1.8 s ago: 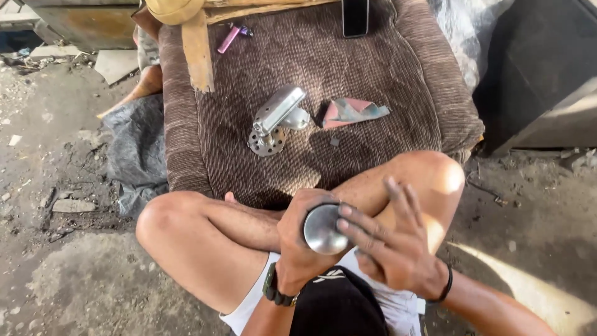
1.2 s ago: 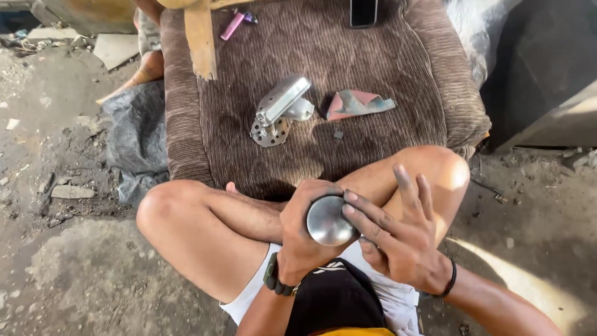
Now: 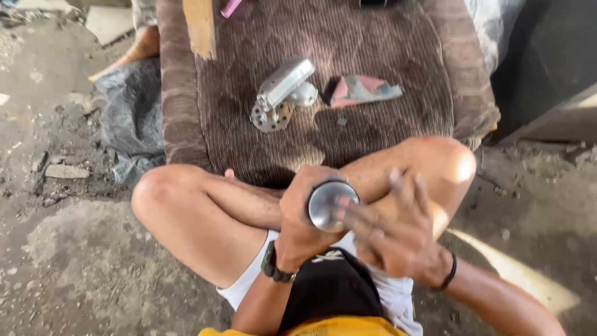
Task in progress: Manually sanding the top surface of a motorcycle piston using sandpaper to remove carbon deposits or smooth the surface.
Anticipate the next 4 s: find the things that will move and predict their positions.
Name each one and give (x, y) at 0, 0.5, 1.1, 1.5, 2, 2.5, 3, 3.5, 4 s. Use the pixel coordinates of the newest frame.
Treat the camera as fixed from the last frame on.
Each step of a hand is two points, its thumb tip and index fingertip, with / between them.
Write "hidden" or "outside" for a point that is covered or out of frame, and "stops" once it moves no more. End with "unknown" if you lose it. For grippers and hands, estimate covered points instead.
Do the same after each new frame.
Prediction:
silver domed motorcycle piston: (333, 206) (334, 212) (332, 198) (334, 175) (326, 144) (320, 131) (317, 137) (314, 142) (317, 160)
left hand: (354, 204)/(339, 178) (345, 202)/(338, 185) (347, 195)/(338, 171) (349, 178)/(338, 148) (340, 141)/(333, 121) (344, 139)/(321, 107) (342, 145)/(319, 123) (337, 150)/(316, 127) (335, 175)/(319, 140)
right hand: (353, 236)/(339, 207) (351, 241)/(334, 217) (344, 218)/(329, 197) (340, 205)/(322, 183) (342, 168)/(330, 140) (348, 133)/(344, 108) (366, 27)/outside (361, 32)/(373, 4) (333, 185)/(320, 148)

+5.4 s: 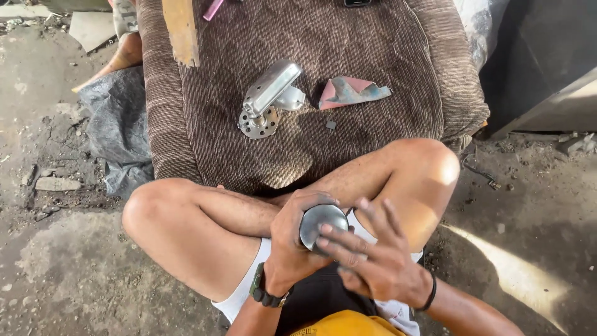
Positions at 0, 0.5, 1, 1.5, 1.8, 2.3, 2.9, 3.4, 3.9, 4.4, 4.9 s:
silver domed motorcycle piston: (324, 229) (325, 236) (326, 237) (326, 240) (326, 241) (329, 239) (330, 235) (327, 237) (328, 237) (336, 228) (333, 227)
small dark gray sandpaper piece: hidden hidden hidden hidden hidden hidden (341, 248) (343, 241) (346, 233) (348, 224) (345, 220)
left hand: (339, 241)/(330, 202) (355, 246)/(335, 209) (352, 247)/(334, 211) (349, 241)/(333, 214) (354, 247)/(337, 215) (353, 249)/(337, 211) (351, 244)/(337, 207) (355, 243)/(333, 209) (348, 226)/(332, 208) (359, 230)/(336, 196) (350, 215)/(336, 200)
right hand: (340, 270)/(320, 239) (351, 259)/(336, 223) (343, 275)/(328, 245) (348, 266)/(331, 241) (354, 271)/(338, 240) (352, 275)/(333, 246) (347, 284)/(330, 256) (356, 257)/(341, 230) (354, 256)/(334, 231) (348, 231)/(340, 214) (343, 219)/(352, 203)

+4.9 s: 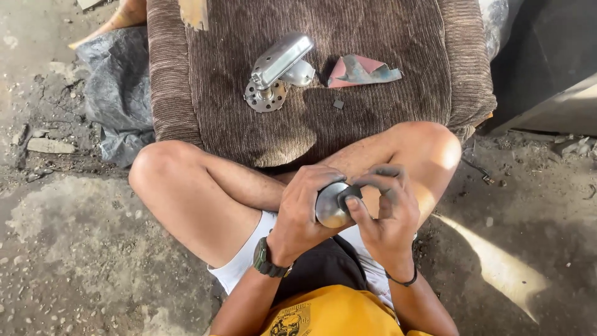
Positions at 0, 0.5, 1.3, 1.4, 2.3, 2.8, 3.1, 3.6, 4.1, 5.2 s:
silver domed motorcycle piston: (337, 204) (339, 217) (342, 215) (341, 212) (346, 220) (337, 222) (334, 216) (339, 215) (338, 213) (332, 212)
small dark gray sandpaper piece: (349, 198) (352, 201) (352, 200) (352, 197) (349, 223) (344, 233) (342, 236) (334, 239) (331, 242) (342, 238)
left hand: (355, 193)/(342, 177) (357, 205)/(346, 189) (361, 211)/(349, 183) (361, 228)/(351, 182) (358, 211)/(356, 194) (361, 224)/(348, 195) (360, 232)/(344, 190) (359, 239)/(349, 187) (358, 224)/(349, 187) (355, 223)/(347, 184)
right hand: (347, 197)/(357, 181) (346, 195)/(366, 194) (353, 195)/(336, 163) (354, 192)/(337, 160) (350, 202)/(334, 169) (343, 228)/(329, 176) (339, 232)/(331, 171) (329, 244)/(328, 172) (327, 246)/(328, 171) (332, 245)/(327, 172)

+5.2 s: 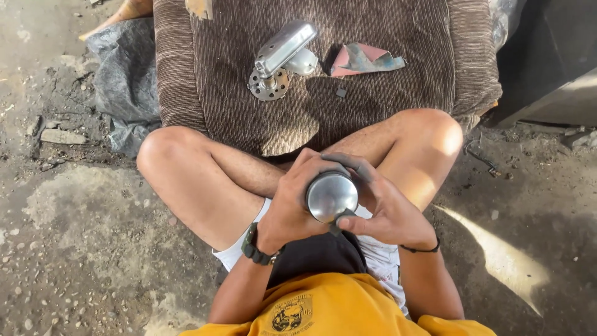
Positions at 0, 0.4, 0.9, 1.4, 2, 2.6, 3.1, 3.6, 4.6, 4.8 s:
silver domed motorcycle piston: (331, 197) (337, 197) (334, 201) (336, 199) (332, 201) (333, 207) (340, 209) (340, 208) (335, 214) (340, 211)
small dark gray sandpaper piece: (340, 222) (334, 218) (348, 219) (342, 214) (345, 208) (347, 210) (338, 212) stops
left hand: (354, 207)/(346, 169) (355, 217)/(349, 171) (359, 218)/(350, 174) (362, 214)/(351, 171) (355, 223)/(351, 175) (356, 225)/(353, 184) (356, 221)/(358, 185) (355, 216)/(354, 181) (351, 226)/(358, 188) (354, 220)/(357, 187)
right hand: (331, 229)/(326, 158) (330, 223)/(328, 160) (340, 221)/(330, 157) (336, 215)/(328, 155) (342, 214)/(329, 159) (339, 214)/(326, 159) (336, 212)/(319, 161) (339, 204)/(320, 158) stops

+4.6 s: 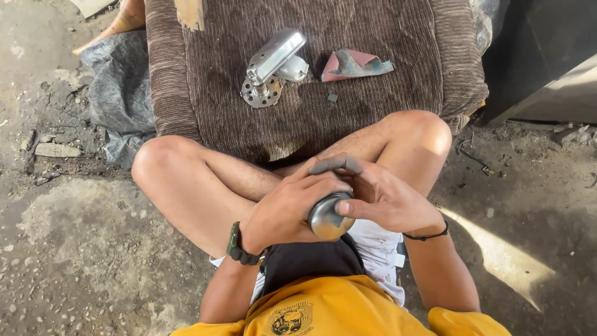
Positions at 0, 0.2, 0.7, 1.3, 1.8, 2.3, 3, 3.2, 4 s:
silver domed motorcycle piston: (331, 217) (335, 214) (330, 216) (324, 214) (321, 210) (323, 212) (318, 207) (323, 206) (328, 207)
small dark gray sandpaper piece: (337, 213) (333, 212) (342, 212) (338, 212) (334, 210) (333, 210) (332, 218) (337, 194) (335, 200)
left hand: (347, 228)/(353, 190) (350, 222)/(351, 189) (349, 233)/(355, 192) (340, 235)/(345, 191) (344, 227)/(343, 184) (353, 220)/(342, 185) (352, 213)/(333, 178) (353, 203)/(337, 178) (351, 196)/(343, 177)
right hand: (336, 207)/(312, 166) (333, 208)/(314, 169) (341, 211)/(319, 167) (334, 211)/(312, 168) (335, 205)/(312, 161) (337, 201)/(312, 153) (326, 219)/(307, 152) (336, 193)/(312, 152) (331, 192)/(313, 144)

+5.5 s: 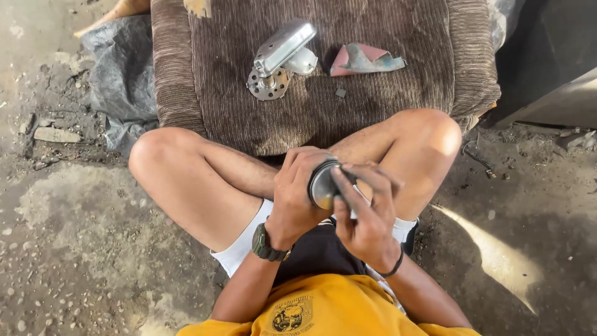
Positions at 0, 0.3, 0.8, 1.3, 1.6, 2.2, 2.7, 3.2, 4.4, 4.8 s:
silver domed motorcycle piston: (329, 185) (330, 181) (330, 185) (326, 190) (329, 189) (331, 193) (334, 193) (334, 208) (330, 199) (330, 195)
left hand: (342, 168)/(336, 156) (334, 183)/(331, 154) (342, 175)/(334, 160) (348, 189)/(335, 165) (342, 204)/(337, 165) (342, 190)/(341, 173) (352, 209)/(344, 173) (351, 221)/(346, 175) (349, 207)/(341, 174) (342, 218)/(341, 171)
right hand: (333, 193)/(331, 169) (319, 235)/(318, 197) (328, 232)/(326, 199) (339, 233)/(330, 189) (331, 248)/(317, 221) (337, 252)/(326, 234) (342, 244)/(321, 227) (354, 219)/(328, 187) (351, 248)/(330, 228) (347, 251)/(325, 230)

